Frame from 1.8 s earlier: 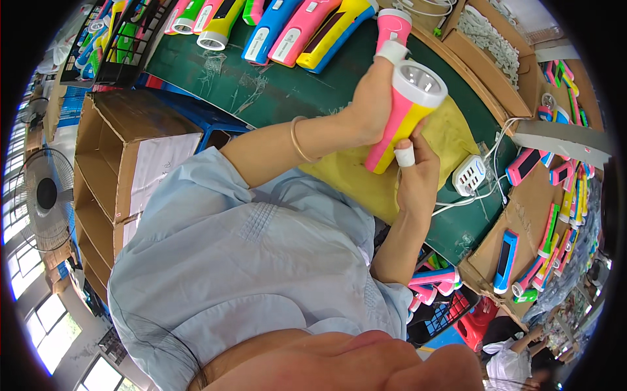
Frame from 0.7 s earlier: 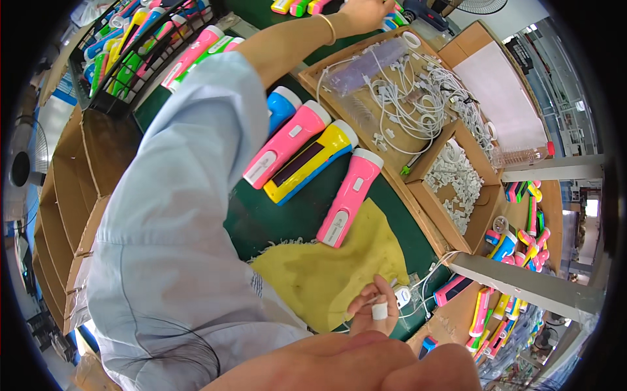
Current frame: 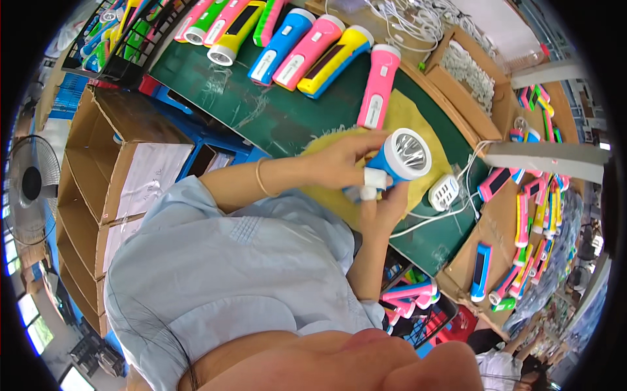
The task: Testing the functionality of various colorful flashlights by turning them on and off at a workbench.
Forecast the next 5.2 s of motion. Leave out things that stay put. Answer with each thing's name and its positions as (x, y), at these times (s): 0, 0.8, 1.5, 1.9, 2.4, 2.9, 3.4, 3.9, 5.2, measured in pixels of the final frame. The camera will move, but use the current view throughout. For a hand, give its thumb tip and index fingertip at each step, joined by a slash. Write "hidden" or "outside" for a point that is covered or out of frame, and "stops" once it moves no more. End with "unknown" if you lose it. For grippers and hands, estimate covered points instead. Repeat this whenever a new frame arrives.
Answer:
blue and pink flashlight: (390, 164) (392, 150) (383, 177) (368, 188) (365, 185) (386, 170) (379, 141) (381, 146) (387, 169)
white USB charging cable: (413, 227) (428, 229) (399, 237) (399, 237) (399, 237) (399, 237) (399, 237) (420, 230) (397, 238)
left hand: (381, 193)/(402, 142) (422, 137)/(418, 142) (404, 183)/(402, 168) (384, 203)/(386, 181) (378, 206)/(382, 189) (375, 186)/(383, 159) (412, 122)/(408, 129) (402, 124)/(404, 131) (385, 190)/(393, 153)
right hand: (365, 181)/(393, 165) (391, 186)/(397, 173) (431, 148)/(422, 144) (401, 152)/(402, 154) (402, 153)/(398, 153) (401, 139)/(406, 150) (397, 182)/(403, 164) (393, 184)/(392, 173) (423, 142)/(420, 144)

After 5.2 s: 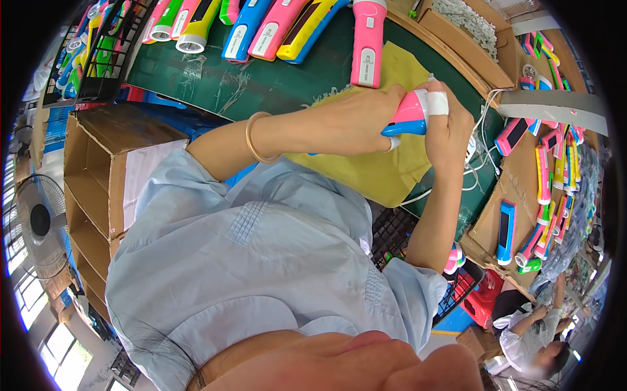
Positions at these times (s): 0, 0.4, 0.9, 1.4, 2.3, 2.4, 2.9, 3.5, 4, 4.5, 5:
blue and pink flashlight: (392, 123) (393, 115) (379, 116) (373, 115) (374, 115) (374, 115) (362, 118) (421, 283) (418, 247) (423, 262) (432, 264)
white USB charging cable: (413, 199) (413, 199) (450, 182) (449, 185) (448, 183) (447, 184) (445, 184) (429, 189) stops
left hand: (393, 147)/(396, 105) (390, 133)/(397, 96) (409, 118)/(405, 106) (407, 87)/(407, 99) (407, 80)/(413, 96) (404, 74)/(415, 96) (402, 93)/(403, 112) (417, 198)/(437, 188) (403, 205)/(419, 202) (394, 202)/(413, 199) (391, 197)/(407, 196)
right hand: (427, 87)/(425, 91) (436, 79)/(424, 86) (419, 127)/(411, 119) (407, 135)/(404, 126) (405, 135)/(404, 126) (405, 136)/(404, 127) (402, 136)/(405, 129) (437, 282)/(433, 281) (432, 244)/(436, 256) (437, 264)/(439, 288) (445, 261)/(440, 282)

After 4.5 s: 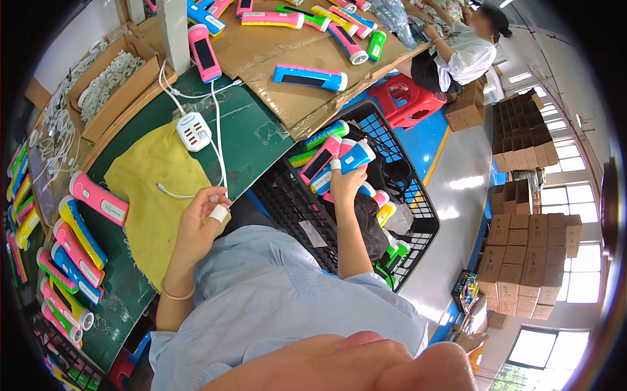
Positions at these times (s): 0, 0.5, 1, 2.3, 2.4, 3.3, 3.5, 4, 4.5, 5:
pink and green flashlight: hidden hidden hidden (28, 187) (20, 186) (144, 218) (140, 209) (131, 190) (106, 183) (107, 194)
white USB charging cable: (222, 174) (222, 174) (222, 174) (219, 164) (216, 169) (215, 146) (226, 157) (222, 152) (214, 203) (183, 167)
left hand: (224, 211)/(227, 191) (217, 214)/(222, 197) (217, 219)/(221, 198) (27, 178)/(29, 185) unknown
right hand: (333, 159)/(365, 160) (337, 148)/(360, 157) (355, 149)/(380, 134) (204, 192)/(213, 178) (203, 194)/(215, 181) (187, 193)/(179, 179) (174, 192)/(162, 172) (175, 181)/(168, 173) (147, 173)/(146, 165) (164, 235)/(141, 223)

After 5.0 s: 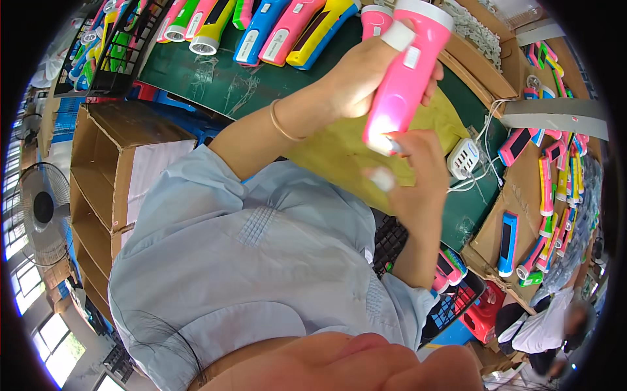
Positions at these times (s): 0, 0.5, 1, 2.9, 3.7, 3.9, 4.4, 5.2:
pink and green flashlight: (407, 78) (394, 84) (392, 97) hidden hidden hidden hidden hidden
yellow and pink flashlight: outside outside outside outside outside outside (425, 111) (408, 94)
white USB charging cable: (458, 186) (443, 195) (453, 187) hidden (461, 185) (462, 191) (448, 190) (439, 197)
left hand: (407, 26)/(435, 59) (370, 40)/(428, 65) (413, 101)/(409, 81) unknown
right hand: (375, 163)/(388, 135) (368, 132)/(409, 124) (423, 149)/(406, 154) (439, 158)/(432, 148) (427, 166)/(422, 160) (429, 162)/(423, 158) (401, 118)/(409, 113) (396, 156)/(398, 148)

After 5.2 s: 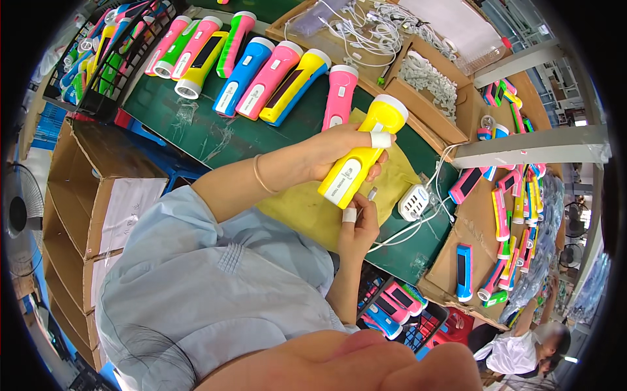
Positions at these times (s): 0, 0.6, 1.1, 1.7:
yellow and pink flashlight: (363, 152) (360, 158) (350, 95) (348, 146)
white USB charging cable: (392, 239) (395, 237) (413, 223) (402, 226)
left hand: (389, 140)/(391, 143) (378, 134)/(385, 146) (378, 83)/(344, 49) (357, 105)/(383, 116)
right hand: (352, 204)/(354, 197) (354, 205)/(356, 197) (382, 193)/(381, 183) (319, 229)/(318, 212)

